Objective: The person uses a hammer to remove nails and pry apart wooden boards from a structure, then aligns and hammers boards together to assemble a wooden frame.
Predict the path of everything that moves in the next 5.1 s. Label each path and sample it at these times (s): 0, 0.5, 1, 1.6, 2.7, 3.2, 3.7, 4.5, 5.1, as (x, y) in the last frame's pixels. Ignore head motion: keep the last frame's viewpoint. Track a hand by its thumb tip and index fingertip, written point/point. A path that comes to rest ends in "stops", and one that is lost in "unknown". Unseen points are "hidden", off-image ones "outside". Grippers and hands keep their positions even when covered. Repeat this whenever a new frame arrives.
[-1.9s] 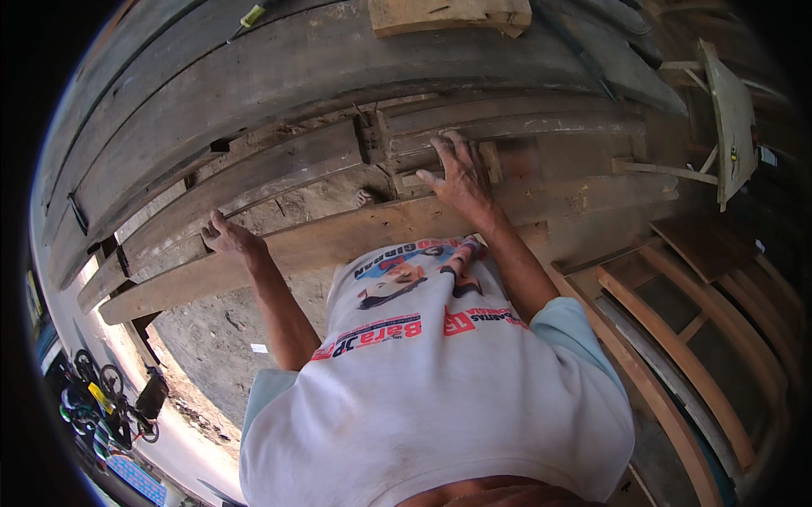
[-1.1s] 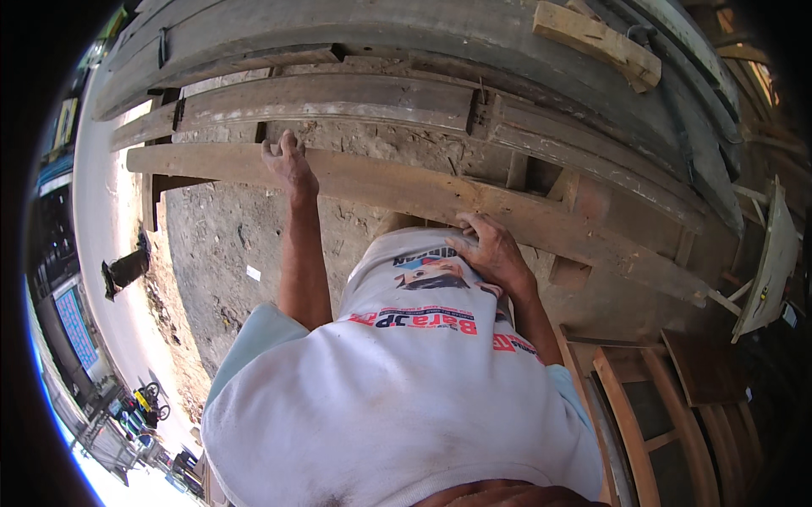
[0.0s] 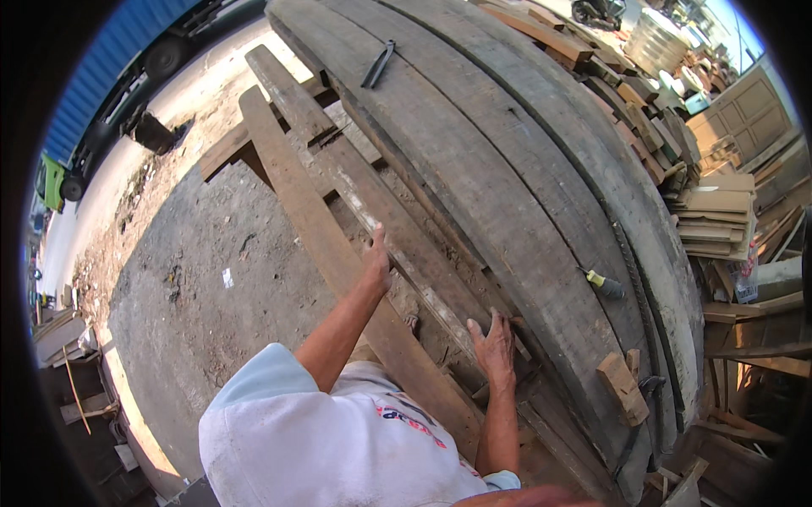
long brown wooden plank: (370, 311) (370, 311) (370, 311) (370, 311) (370, 311) (400, 330) (407, 340) (503, 341) (503, 341)
notched grey beam with white-painted side: (409, 253) (401, 252) (398, 266) (354, 344) (361, 383) (349, 371) (349, 371) (349, 371) (372, 394)
thin grey wooden strip: (565, 425) hidden hidden hidden outside stops
left hand: (379, 225)/(387, 232) (370, 217)/(390, 222) (367, 236)/(386, 245) (310, 338)/(341, 333) (313, 341)/(320, 348) (347, 291)/(333, 285) (357, 258)/(358, 260) (265, 277)/(260, 271) (292, 303)/(313, 301)
right hand: (470, 322)/(495, 309) (453, 310)/(482, 309) (456, 345)/(481, 347) (405, 444)/(439, 437) (387, 433)/(417, 429) (425, 417)/(434, 418) (440, 413)/(441, 408) outside (459, 496)/(461, 477)

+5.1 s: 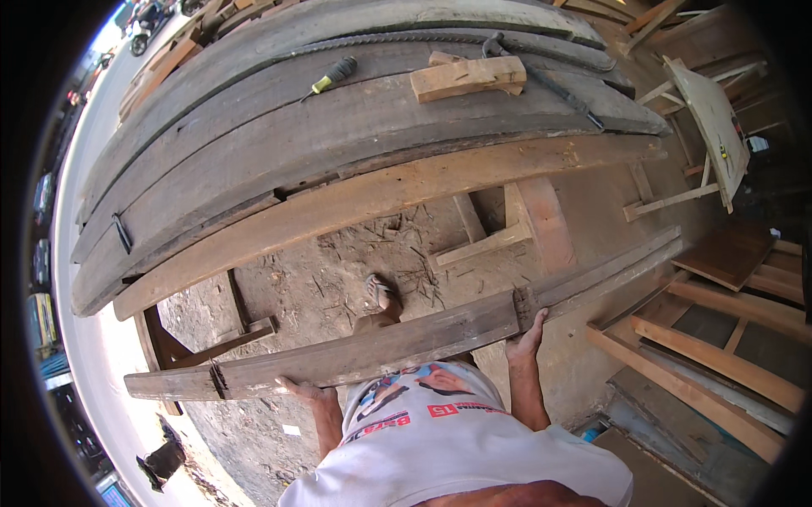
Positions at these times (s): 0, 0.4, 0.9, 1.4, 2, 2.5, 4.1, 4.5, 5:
notched grey beam with white-painted side: (400, 346) (355, 302) (357, 291) (365, 274) (365, 274) (365, 274) (365, 274) (365, 274) (373, 270)
claw hammer with black handle: (543, 79) (543, 79) (543, 79) (543, 79) (583, 94) (521, 280) hidden (525, 296) (547, 317)
thin grey wooden strip: (609, 265) (578, 211) (557, 185) (558, 204) (558, 204) (558, 204) (558, 204) (558, 204) (577, 222)
left hand: (277, 381)/(290, 361) (248, 340)/(259, 322) (231, 330)/(246, 316) (329, 306)/(288, 284) (402, 288)/(379, 240) (407, 278)/(383, 231) (408, 265)/(385, 238) (401, 267)/(399, 230) (382, 259)/(397, 220)
right hand: (547, 309)/(530, 298) (516, 256)/(500, 255) (473, 252)/(479, 270) (551, 85)/(561, 72) (573, 95)/(574, 105) (524, 287)/(528, 299) unknown

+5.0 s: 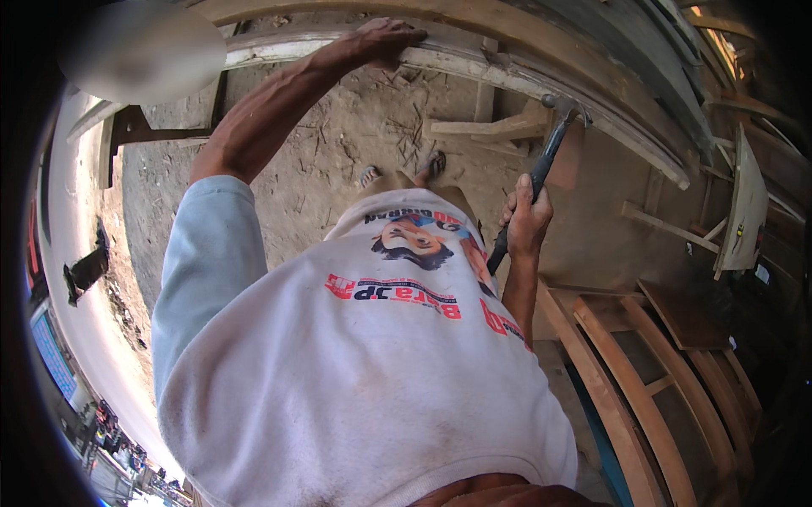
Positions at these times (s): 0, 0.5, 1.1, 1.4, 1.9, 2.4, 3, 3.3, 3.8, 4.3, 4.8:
notched grey beam with white-painted side: (378, 48) (424, 30) (421, 31) (386, 59) (371, 59) (371, 59) (371, 59) (371, 59) (351, 78) (411, 56) (413, 53)
claw hammer with black handle: (539, 171) (551, 214) (533, 199) (537, 171) (548, 132) (673, 226) (678, 255) (498, 160) (531, 193) (532, 191) (654, 238)
thin grey wooden strip: (609, 108) (611, 110) (615, 113) (618, 115) (590, 96) (590, 96) (590, 96) (590, 96) (665, 193) hidden hidden
left hand: (389, 58)/(425, 32) (393, 32)/(412, 20) (392, 39)/(420, 23) (394, 66)/(430, 43) (401, 67)/(428, 39) (400, 67)/(427, 41) (395, 73)/(422, 42) (399, 77)/(424, 45) (382, 104)/(422, 72) (431, 64)/(398, 41) (439, 44)/(411, 38)
right hand: (526, 176)/(518, 191) (540, 212)/(529, 226) (522, 198)/(516, 215) (521, 185)/(517, 200) (533, 161)/(530, 165) (630, 198)/(620, 182) (643, 224)/(638, 192) (485, 164)/(488, 177) (511, 201)/(514, 209) (509, 202)/(507, 213) (585, 221)/(580, 209)

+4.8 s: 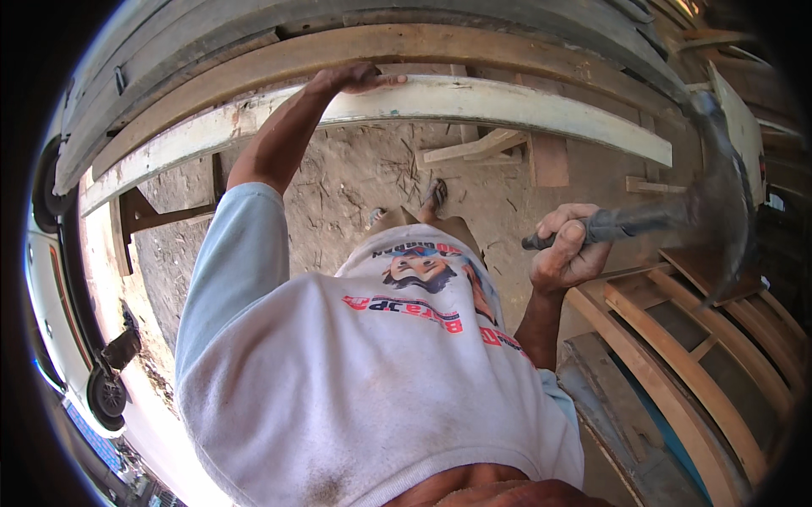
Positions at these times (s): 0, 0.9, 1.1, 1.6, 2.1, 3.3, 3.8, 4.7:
notched grey beam with white-painted side: (387, 99) (374, 101) (379, 101) (357, 104) (364, 122) (323, 135) (349, 131) (349, 131)
claw hammer with black handle: (641, 221) (628, 139) (490, 165) (526, 183) (541, 207) (560, 229) (655, 182) (489, 8)
left hand: (409, 83)/(383, 82) (412, 78)/(378, 89) (415, 79)/(376, 89) (408, 102)/(383, 83) (384, 134)/(383, 98) (386, 146)/(397, 109) (404, 158)/(398, 99) (392, 107)/(373, 111)
right hand: (571, 223)/(567, 212) (549, 155)/(557, 144) (482, 176)/(485, 191) (515, 189)/(514, 204) (531, 202)/(524, 216) (558, 214)/(547, 228) (650, 168)/(630, 160) outside/(473, 4)

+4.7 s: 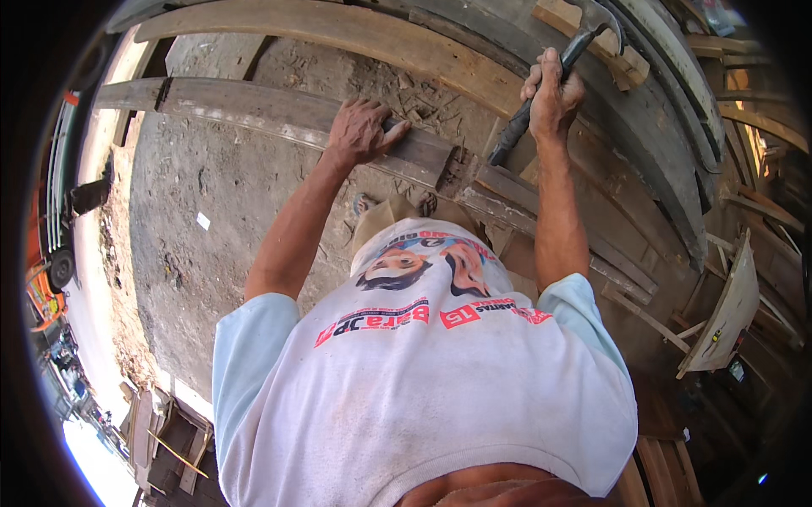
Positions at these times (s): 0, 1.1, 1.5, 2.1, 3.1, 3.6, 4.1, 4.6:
claw hammer with black handle: (552, 79) (484, 68) (481, 72) (516, 70) (599, 235) (554, 218) (478, 227) (466, 231)
right hand: (553, 54)/(539, 65) (480, 0)/(481, 27) (478, 6)/(478, 24) (507, 28)/(501, 49) (600, 216)/(588, 203) (537, 205)/(532, 201) (469, 229)/(468, 240) (461, 238)/(468, 250)

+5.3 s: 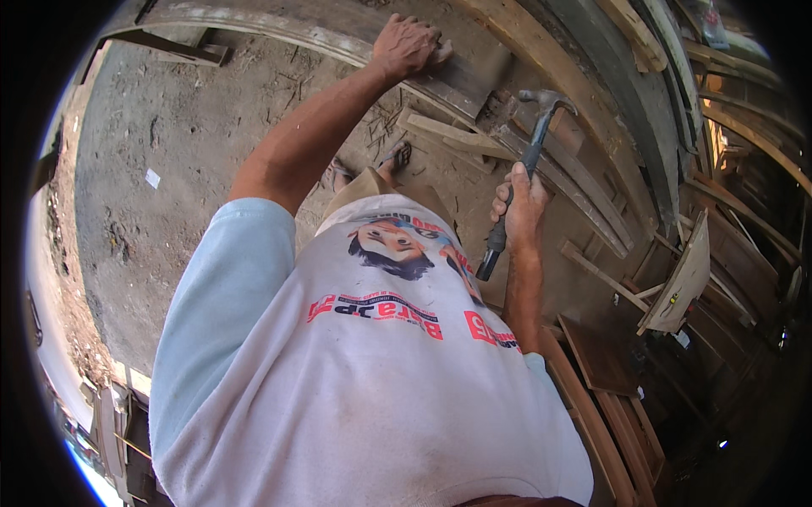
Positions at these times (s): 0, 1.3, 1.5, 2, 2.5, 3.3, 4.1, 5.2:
claw hammer with black handle: (525, 171) (515, 173) (495, 177) (476, 228) (520, 250) (509, 205) (600, 208) (611, 112)
left hand: (446, 43)/(425, 43) (444, 57)/(426, 45) (438, 52)/(424, 46) (433, 51)/(419, 41) (374, 165)/(369, 145) (331, 164)/(325, 149) (410, 97)/(452, 61) (449, 105)/(468, 63)
right hand: (519, 151)/(510, 167) (489, 183)/(488, 201) (483, 178)/(486, 189) (469, 229)/(468, 237) (512, 251)/(505, 259) (505, 195)/(492, 211) (593, 195)/(600, 187) (621, 85)/(607, 97)

